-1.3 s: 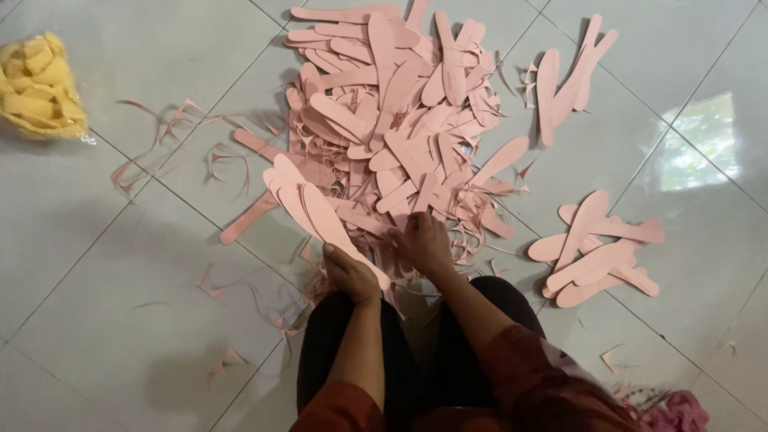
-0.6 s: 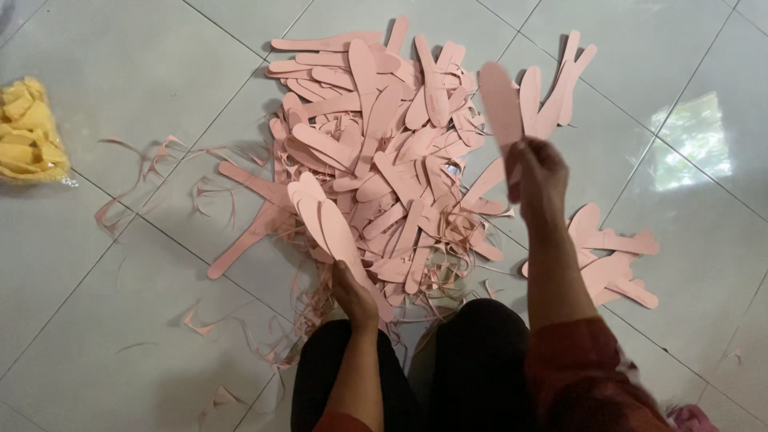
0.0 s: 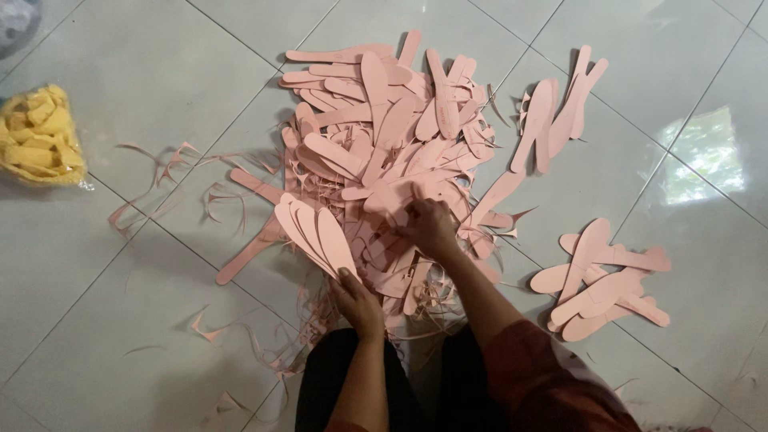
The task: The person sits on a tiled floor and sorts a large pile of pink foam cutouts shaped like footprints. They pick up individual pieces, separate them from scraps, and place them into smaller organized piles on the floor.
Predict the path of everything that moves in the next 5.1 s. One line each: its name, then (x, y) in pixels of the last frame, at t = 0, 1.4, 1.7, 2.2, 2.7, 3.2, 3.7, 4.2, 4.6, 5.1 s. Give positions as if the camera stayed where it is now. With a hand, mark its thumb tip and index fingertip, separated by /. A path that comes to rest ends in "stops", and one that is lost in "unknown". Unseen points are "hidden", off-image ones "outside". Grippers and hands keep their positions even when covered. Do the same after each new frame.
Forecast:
stack of pink foam cutouts: (324, 244) (361, 237) (365, 238) (342, 257) (341, 242) (330, 247) (323, 252) (316, 254) (308, 258) (343, 242)
large heap of pink foam cutouts and scraps: (384, 162) (384, 162) (384, 162) (384, 162) (384, 162) (384, 162) (384, 162) (386, 172) (359, 173) (352, 177)
pink foam cutout: hidden hidden (455, 268) (397, 299) hidden hidden hidden hidden hidden hidden
pair of pink foam cutouts: hidden hidden hidden hidden hidden (418, 224) (404, 238) (416, 202) (379, 197) (506, 217)
left hand: (343, 271)/(356, 273) (395, 272)/(383, 258) (388, 268)/(385, 262) (373, 265)/(376, 259) (367, 267)/(368, 257) (356, 270)/(357, 264) (348, 271)/(345, 262) (343, 274)/(342, 269) (338, 277)/(330, 279) (366, 268)/(372, 265)
right hand: (392, 230)/(408, 213) (440, 245)/(436, 250) (445, 264)/(440, 252) (406, 266)/(407, 255) (446, 233)/(446, 229) (415, 257)/(439, 260) (421, 257)/(426, 252) (428, 230)/(438, 224) (399, 225)/(407, 204) (478, 244)/(511, 216)

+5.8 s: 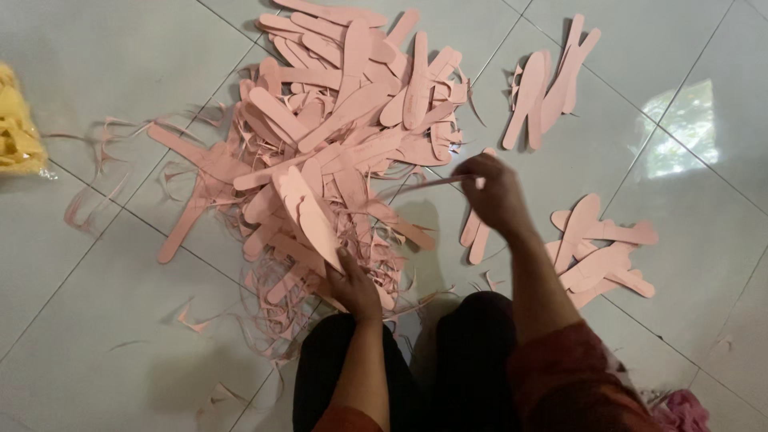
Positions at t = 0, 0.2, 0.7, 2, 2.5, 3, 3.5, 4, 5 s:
stack of pink foam cutouts: (314, 224) (318, 224) (324, 233) (363, 229) (335, 227) (294, 233) (314, 231) (328, 233) (321, 224)
pink foam cutout: (432, 184) (491, 215) (512, 224) (493, 215) stops
pink foam cutout: (400, 224) (400, 224) (386, 216) hidden hidden hidden hidden hidden hidden
pink foam cutout: hidden hidden hidden hidden hidden (342, 197) (407, 174) (354, 219) hidden
pink foam cutout: hidden hidden hidden hidden hidden hidden (429, 171) (421, 182) (501, 174)
left hand: (341, 253)/(337, 245) (340, 248)/(336, 239) (335, 249)/(342, 244) (368, 251)/(364, 235) (365, 257)/(345, 242) (333, 260)/(326, 254) (346, 251)/(346, 245) (365, 247)/(360, 243) (352, 251)/(288, 252)
right hand: (466, 182)/(460, 176) (521, 180)/(518, 183) (408, 237)/(411, 226) (468, 246)/(483, 219) (399, 252)/(368, 251) (346, 201)/(356, 199) (422, 185)/(430, 172) (421, 196)/(419, 192) (520, 176)/(519, 166)

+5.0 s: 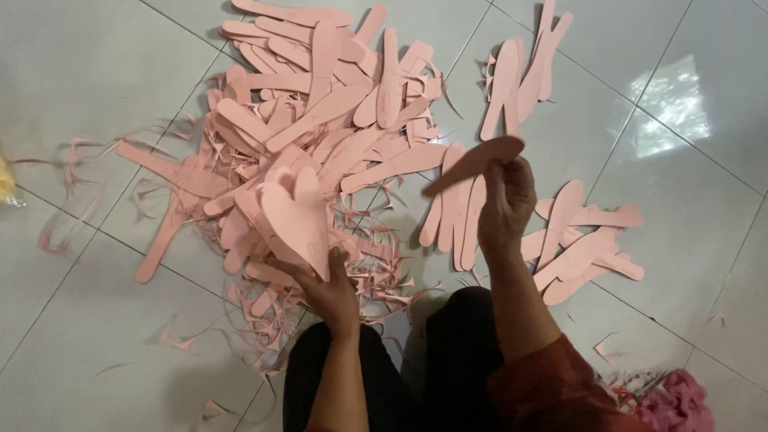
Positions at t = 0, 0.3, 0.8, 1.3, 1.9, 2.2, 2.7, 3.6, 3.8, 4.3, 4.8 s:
stack of pink foam cutouts: (301, 228) (325, 227) (312, 230) (303, 238) (369, 245) (354, 234) (408, 241) (346, 226) (350, 229) (327, 239) (322, 242)
large heap of pink foam cutouts and scraps: (305, 156) (305, 156) (305, 156) (305, 156) (305, 156) (305, 156) (305, 156) (305, 156) (305, 156) (276, 172) (238, 233)
pink foam cutout: (475, 164) (485, 220) (480, 206) stops
pink foam cutout: (396, 167) (396, 167) (398, 166) (408, 148) (443, 217) (511, 216) (583, 239) stops
pink foam cutout: hidden hidden (345, 213) (323, 212) (405, 223) (386, 223) (444, 246) (581, 125) stops
left hand: (335, 253)/(270, 258) (349, 251)/(351, 250) (358, 251)/(350, 263) (345, 251)/(341, 259) (411, 271)/(400, 279) (387, 268)/(379, 276) (430, 284)/(418, 288) (355, 257)/(366, 257) (358, 258)/(369, 258) (349, 264)/(360, 265) (343, 266)/(354, 270)
right hand: (497, 165)/(495, 154) (500, 198)/(498, 192) (413, 171)/(437, 139) (443, 154)/(449, 147) (442, 231)/(441, 225) (505, 231)/(500, 227) (445, 256)/(438, 251) (456, 160)/(464, 145) (404, 138)/(425, 107) (339, 160)/(361, 114) (387, 155)/(400, 121)

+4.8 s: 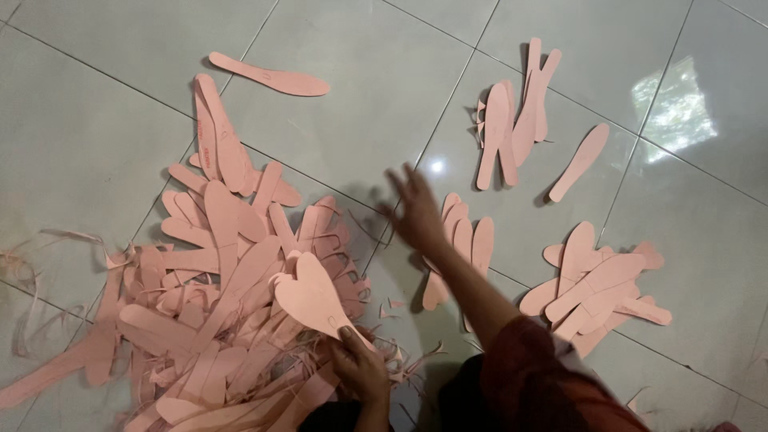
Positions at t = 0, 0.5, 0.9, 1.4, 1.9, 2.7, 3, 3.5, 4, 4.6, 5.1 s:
stack of pink foam cutouts: (319, 304) (321, 302) (320, 301) (313, 304) (321, 300) (326, 288) (327, 293) (336, 279) (348, 287) (345, 287) (306, 298)
pink foam cutout: (493, 134) (447, 168) (526, 159) (531, 162) stops
pink foam cutout: (508, 143) (464, 160) (514, 137) (493, 156) stops
pink foam cutout: (580, 162) (580, 162) (580, 162) (580, 162) (593, 166) (389, 142) stops
pink foam cutout: (269, 77) (269, 77) (269, 77) (269, 77) (269, 77) (269, 77) (269, 77) (269, 77) (269, 77) (246, 130) (331, 285)
small bunch of pink foam cutouts: (221, 138) (221, 138) (221, 138) (221, 138) (221, 138) (221, 138) (220, 126) (286, 147) (319, 91) (301, 124) (370, 298)
left hand: (343, 329)/(354, 329) (342, 324)/(354, 326) (340, 326)/(351, 327) (335, 330)/(341, 330) (340, 326)/(348, 325) (354, 320)/(366, 317) (324, 307)/(338, 306) (330, 312)/(342, 310) (326, 313)/(335, 312) (335, 320)/(341, 317) (340, 314)/(340, 307)
right hand: (380, 207)/(390, 172) (396, 209)/(421, 176) (469, 176)/(485, 156) (400, 214)/(395, 194) (571, 187)/(589, 190) (309, 197)/(299, 177) (228, 163)/(183, 149) (275, 162)/(263, 159) (295, 110)/(282, 57) (290, 132)/(282, 121) (361, 319)/(371, 286)

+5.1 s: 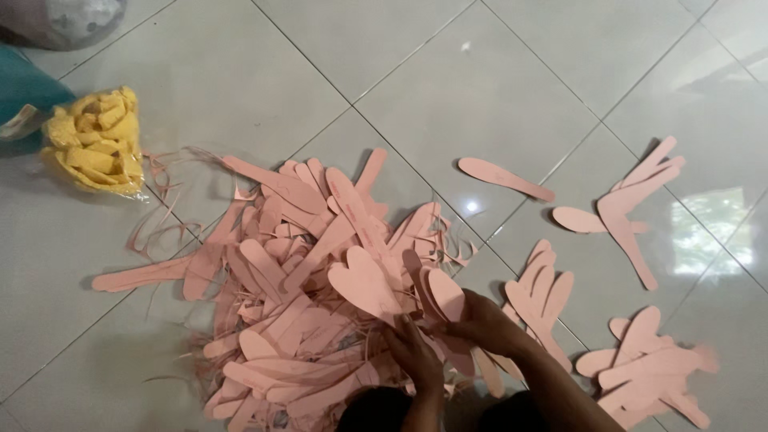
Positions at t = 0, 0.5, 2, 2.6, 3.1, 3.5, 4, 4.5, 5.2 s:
stack of pink foam cutouts: (372, 290) (395, 307) (435, 313) (435, 320) (446, 332) (433, 318) (414, 307) (412, 299) (440, 309)
pink foam cutout: (422, 288) (427, 280) (502, 309) (535, 308) hidden hidden hidden hidden hidden
small bunch of pink foam cutouts: (451, 312) (467, 300) (546, 379) (524, 371) (540, 349) (537, 370) (513, 375) (534, 364) (549, 385)
left hand: (402, 316)/(398, 310) (456, 332)/(443, 309) (486, 373)/(462, 327) (469, 387)/(450, 354) (464, 404)/(440, 358) (456, 379)/(434, 344) (460, 358)/(439, 324) (455, 344)/(439, 321) (487, 354)/(468, 325)
right hand: (436, 328)/(444, 301) (448, 306)/(451, 275) (521, 378)/(510, 364) (514, 378)/(506, 356) (530, 364)/(530, 334) (529, 376)/(535, 361) (509, 370)/(503, 364) (530, 354)/(523, 356) (564, 381)/(519, 363)

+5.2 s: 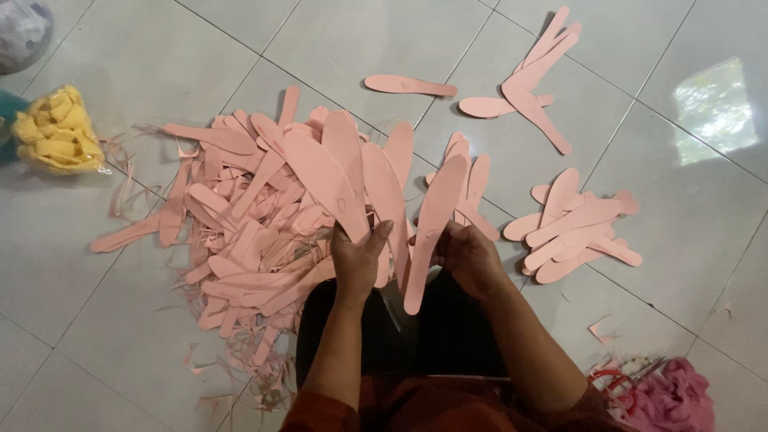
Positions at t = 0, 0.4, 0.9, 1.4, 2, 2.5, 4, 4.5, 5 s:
stack of pink foam cutouts: (342, 194) (344, 194) (347, 188) (387, 201) (353, 206) (343, 256) (310, 58) (314, 86) (314, 86)
pink foam cutout: (409, 85) (409, 85) (409, 85) (409, 85) (409, 85) (409, 85) (409, 85) (415, 93) (393, 89)
small bunch of pink foam cutouts: (432, 228) (435, 222) (445, 205) (412, 207) (368, 208) (357, 259) (310, 58) (314, 86) (314, 86)
left hand: (389, 222)/(373, 205) (391, 221)/(372, 203) (382, 218)/(376, 203) (399, 236)/(397, 220) (379, 233)/(376, 218) (263, 239)/(300, 201) (287, 283)/(263, 273) unknown
right hand: (453, 227)/(419, 225) (427, 218)/(423, 214) (441, 210)/(450, 185) (413, 216)/(412, 198) (387, 251)/(384, 233) (391, 288)/(374, 276) (318, 99)/(333, 67) (389, 89)/(389, 85) (292, 174)/(296, 148)

